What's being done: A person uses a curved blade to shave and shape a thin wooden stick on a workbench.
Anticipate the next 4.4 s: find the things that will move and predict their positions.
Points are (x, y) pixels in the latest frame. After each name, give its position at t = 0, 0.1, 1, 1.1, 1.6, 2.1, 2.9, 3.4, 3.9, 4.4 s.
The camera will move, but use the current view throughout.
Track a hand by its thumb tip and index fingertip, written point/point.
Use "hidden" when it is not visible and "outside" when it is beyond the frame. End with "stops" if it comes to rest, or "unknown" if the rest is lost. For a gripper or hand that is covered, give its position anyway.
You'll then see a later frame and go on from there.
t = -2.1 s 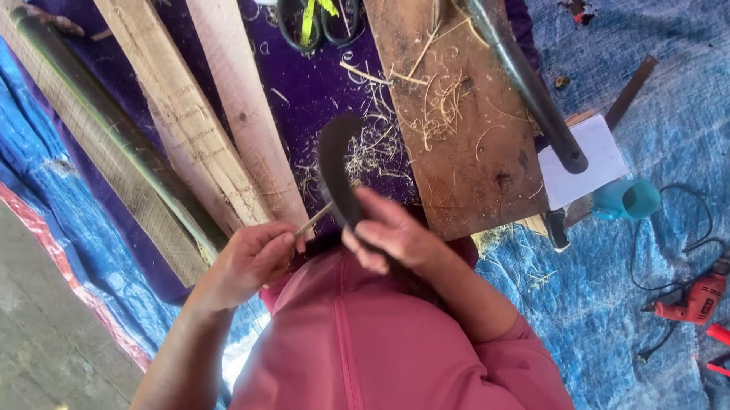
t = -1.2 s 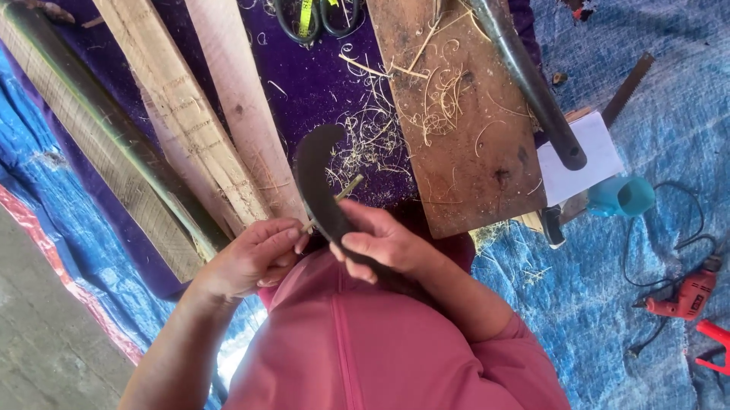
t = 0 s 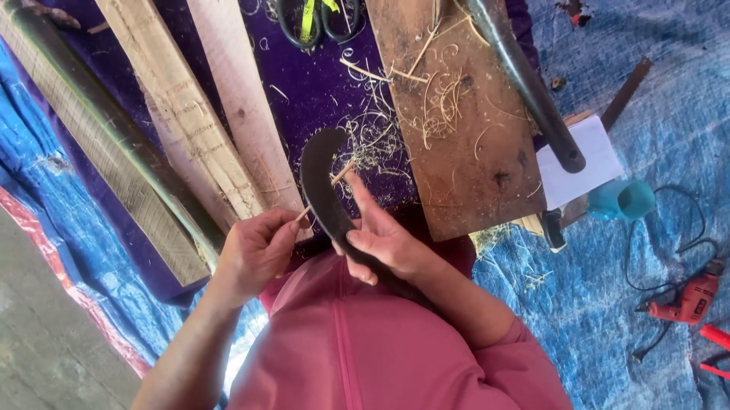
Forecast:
dark curved blade knife: (335, 223) (321, 229) (319, 230) (320, 229) (361, 203) (322, 226) (313, 229) (332, 224) (323, 227) (357, 208)
thin wooden stick: (323, 192) (333, 194) (329, 202) (330, 202) (325, 210) (333, 203) (325, 193) (335, 192) (336, 197) (328, 205)
left hand: (297, 224)/(313, 233) (308, 222)/(321, 234) (306, 222)/(312, 241) (300, 223)/(305, 241) (298, 233)/(301, 247) (304, 231)/(307, 248) (297, 227)/(315, 224) (299, 226)/(317, 235) (306, 225)/(323, 238) (302, 226)/(301, 249)
right hand: (345, 239)/(341, 169) (336, 250)/(324, 181) (335, 253)/(315, 190) (333, 254)/(311, 198) (361, 226)/(342, 176) (334, 251)/(307, 208) (333, 253)/(318, 189) (346, 248)/(335, 182) (338, 250)/(319, 195) (353, 231)/(336, 179)

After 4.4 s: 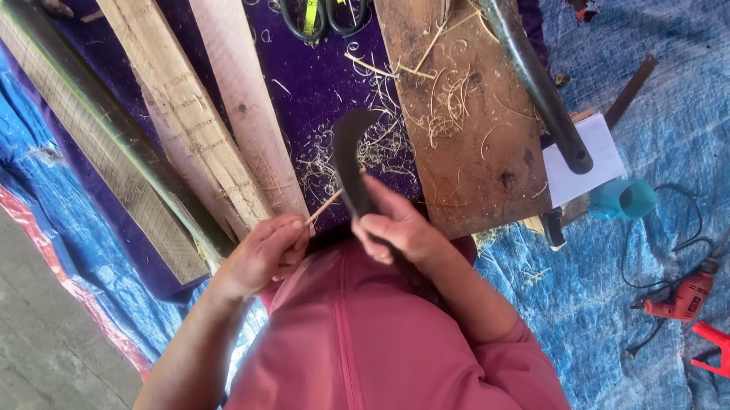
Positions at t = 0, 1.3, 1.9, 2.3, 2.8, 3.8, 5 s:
dark curved blade knife: (359, 205) (359, 206) (407, 179) (319, 223) (393, 180) (390, 184) (383, 202)
thin wooden stick: (330, 202) (337, 198) (309, 205) (336, 195) (302, 198) (324, 199) (334, 189)
left hand: (303, 222)/(302, 245) (300, 220)/(313, 239) (273, 227)/(285, 248) (303, 222)/(304, 247) (268, 234)/(282, 255) (294, 230)/(307, 231) (305, 218)/(326, 220)
right hand: (355, 229)/(339, 175) (362, 227)/(343, 182) (394, 203)/(384, 153) (338, 245)/(314, 193) (394, 206)/(392, 140) (393, 206)/(382, 159) (398, 199)/(368, 173)

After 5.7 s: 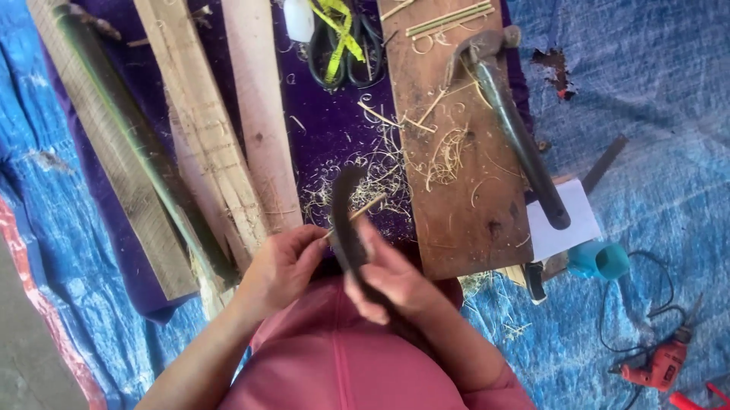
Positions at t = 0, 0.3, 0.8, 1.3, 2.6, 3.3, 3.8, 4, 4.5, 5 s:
dark curved blade knife: (349, 251) (409, 222) (360, 236) (347, 248) (349, 248) (380, 229) (340, 248) (394, 217) (325, 251) (320, 253)
thin wooden stick: (352, 216) (336, 237) (345, 231) (342, 226) (321, 227) (309, 226) (329, 244) (294, 260) (332, 230) (329, 226)
left hand: (318, 242)/(328, 247) (306, 258)/(317, 255) (316, 253)/(328, 256) (312, 249)/(330, 252) (296, 247)/(315, 264) (283, 252)/(297, 264) (301, 262)/(314, 273) (266, 274)/(284, 294) (305, 250)/(319, 260) (307, 254)/(319, 255)
right hand: (364, 264)/(356, 205) (408, 239)/(391, 202) (369, 259)/(355, 234) (357, 275)/(345, 213) (365, 264)/(355, 207) (386, 244)/(377, 188) (350, 268)/(328, 245) (389, 238)/(376, 208) (341, 271)/(327, 216) (337, 272)/(322, 219)

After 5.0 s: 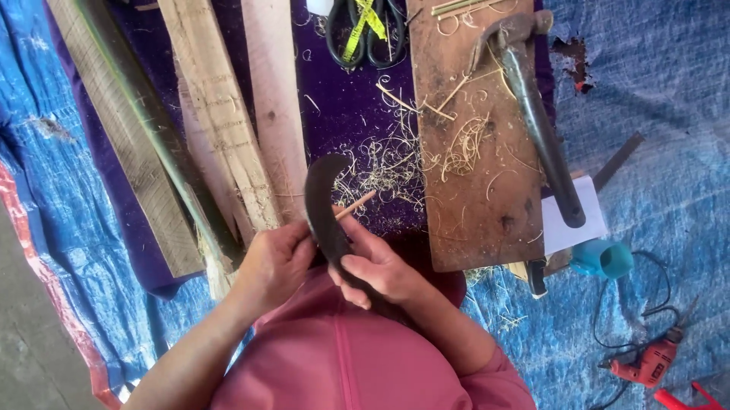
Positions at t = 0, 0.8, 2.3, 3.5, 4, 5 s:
dark curved blade knife: (331, 239) (373, 217) (344, 233) (341, 238) (330, 239) (363, 218)
left hand: (317, 240)/(329, 242) (294, 245)/(309, 245) (322, 241)/(331, 245) (309, 241)/(318, 239) (318, 243)/(316, 251) (304, 237)/(319, 245)
right hand: (347, 260)/(334, 205) (380, 233)/(364, 197) (352, 262)/(330, 220) (355, 265)/(350, 196) (343, 266)/(329, 207) (365, 243)/(353, 195)

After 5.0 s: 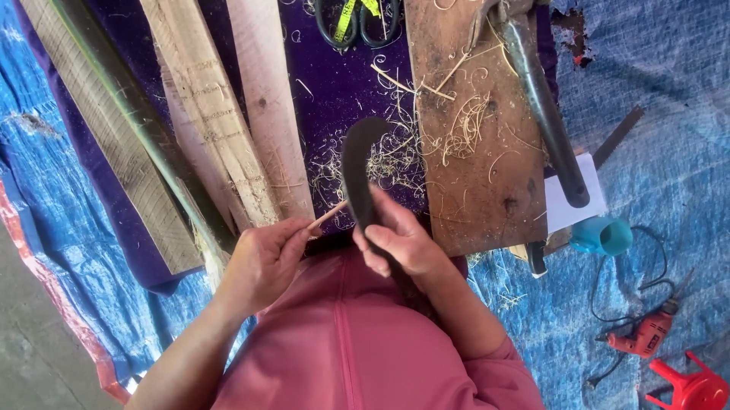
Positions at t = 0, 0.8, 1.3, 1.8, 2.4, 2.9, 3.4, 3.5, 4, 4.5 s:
dark curved blade knife: (363, 210) (329, 236) (332, 233) (350, 228) (344, 230) (372, 210) (343, 230) (384, 207) (343, 231) (344, 234)
thin wooden stick: (333, 212) (343, 210) (349, 200) (353, 202) (356, 196) (340, 221) (348, 203) (336, 218) (344, 211) (345, 224)
left hand: (304, 232)/(319, 238) (316, 226)/(313, 255) (323, 221)/(326, 230) (315, 227)/(323, 224) (313, 231)/(322, 232) (301, 242)/(319, 236) (309, 231)/(317, 233) (301, 236)/(315, 231) (332, 238)/(342, 237) (322, 242)/(351, 234)
right hand: (366, 236)/(352, 186) (343, 259)/(322, 206) (347, 260)/(336, 191) (363, 254)/(358, 183) (358, 260)/(349, 190) (379, 233)/(364, 187) (357, 251)/(340, 196) (386, 230)/(377, 178) (352, 266)/(364, 188) (351, 268)/(347, 195)

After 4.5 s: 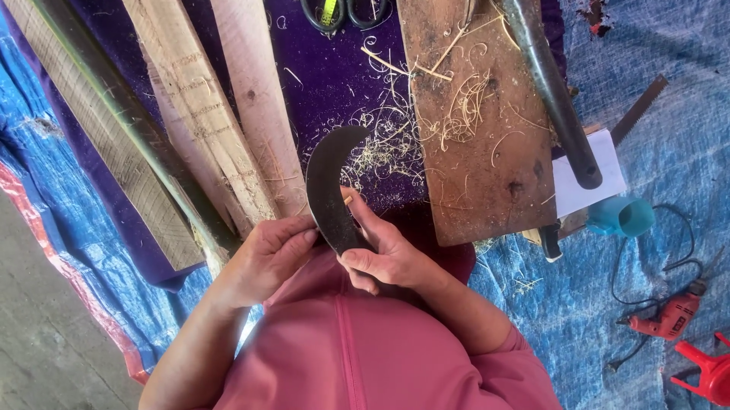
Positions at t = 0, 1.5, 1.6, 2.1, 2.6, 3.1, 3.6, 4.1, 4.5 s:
dark curved blade knife: (336, 223) (382, 206) (331, 228) (385, 203) (386, 223) (396, 215) (345, 219) (356, 217) (363, 195)
thin wooden stick: (335, 213) (309, 224) (325, 217) (293, 189) (322, 208) (356, 208) (365, 177) (326, 180) (324, 190)
left hand: (313, 233)/(342, 223) (296, 245)/(307, 229) (315, 236)/(324, 222) (287, 209)/(300, 198) (332, 210)/(325, 205) (335, 235)/(347, 215) (330, 205)/(328, 210) (292, 214)/(311, 208) (286, 218)/(298, 216)
right hand: (345, 257)/(337, 184) (385, 231)/(378, 166) (350, 258)/(335, 185) (391, 217)/(377, 160) (392, 232)/(360, 190) (400, 222)/(377, 178) (356, 237)/(334, 186) (369, 220)/(342, 188) (370, 206)/(349, 159)

